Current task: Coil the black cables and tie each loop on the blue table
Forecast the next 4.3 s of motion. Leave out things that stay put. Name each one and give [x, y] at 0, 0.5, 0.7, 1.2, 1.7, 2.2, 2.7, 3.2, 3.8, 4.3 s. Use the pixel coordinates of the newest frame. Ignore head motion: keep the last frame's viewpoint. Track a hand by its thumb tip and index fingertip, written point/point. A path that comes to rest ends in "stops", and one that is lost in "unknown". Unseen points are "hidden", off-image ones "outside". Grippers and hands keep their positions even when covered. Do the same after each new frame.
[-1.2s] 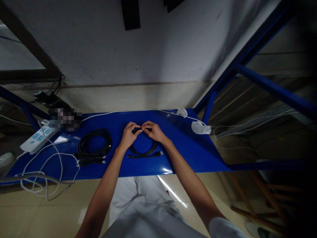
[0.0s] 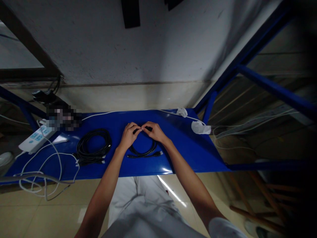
left hand: [142, 130]/[142, 129] [141, 130]/[142, 130] [141, 130]/[142, 129] [141, 129]/[141, 127] [134, 126]/[140, 121] [141, 153]/[144, 145] [140, 154]/[143, 151] [140, 156]/[141, 153] stops
right hand: [143, 128]/[141, 130] [143, 127]/[141, 129] [143, 129]/[140, 130] [141, 130]/[139, 129] [143, 126]/[143, 122] [143, 154]/[144, 147] [143, 155]/[143, 152] [143, 157]/[144, 151] [144, 160]/[146, 158] [144, 160]/[146, 158]

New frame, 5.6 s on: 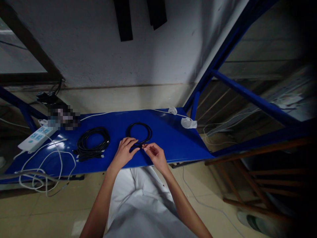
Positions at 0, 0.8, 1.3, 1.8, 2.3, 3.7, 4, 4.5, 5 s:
left hand: [138, 148]/[140, 140] [140, 144]/[142, 143] [142, 143]/[144, 140] [142, 142]/[145, 141] [142, 140]/[146, 140] [142, 142]/[145, 143] [142, 143]/[145, 143] [143, 144]/[146, 143] [143, 145]/[147, 144]

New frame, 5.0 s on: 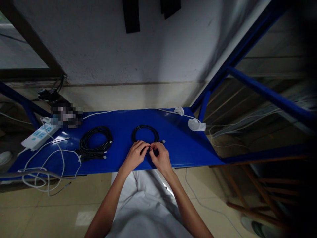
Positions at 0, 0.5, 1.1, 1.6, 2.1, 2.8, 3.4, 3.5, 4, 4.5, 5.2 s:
single coiled black cable: [146, 137] [145, 136] [145, 136] [144, 136] [143, 136] [143, 136] [143, 136] [143, 136] [141, 138] [139, 140] [130, 137]
left hand: [147, 147]/[151, 146] [148, 147]/[150, 147] [148, 147]/[150, 146] [148, 147]/[151, 145] [148, 146]/[149, 146] [147, 145]/[148, 146] [148, 144]/[149, 143] [148, 144]/[149, 143] [143, 150]/[148, 147] [142, 155]/[145, 150] [124, 153]/[134, 148]
right hand: [151, 149]/[150, 148] [151, 146]/[150, 146] [151, 146]/[150, 147] [151, 147]/[149, 147] [150, 147]/[149, 146] [151, 146]/[149, 146] [150, 146]/[148, 146] [150, 147]/[148, 146] [146, 153]/[143, 150] [145, 153]/[142, 150] [134, 150]/[132, 148]

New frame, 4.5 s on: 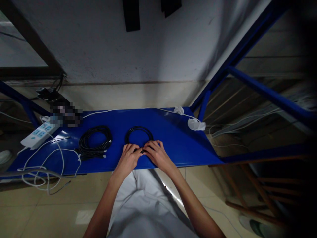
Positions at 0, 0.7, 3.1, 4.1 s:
single coiled black cable: [139, 139] [130, 136] [140, 131] [140, 131]
left hand: [142, 154]/[145, 149] [124, 152]/[133, 147] unknown
right hand: [145, 153]/[142, 149] [134, 149]/[132, 147] [159, 150]/[166, 134] [159, 149]/[164, 136]

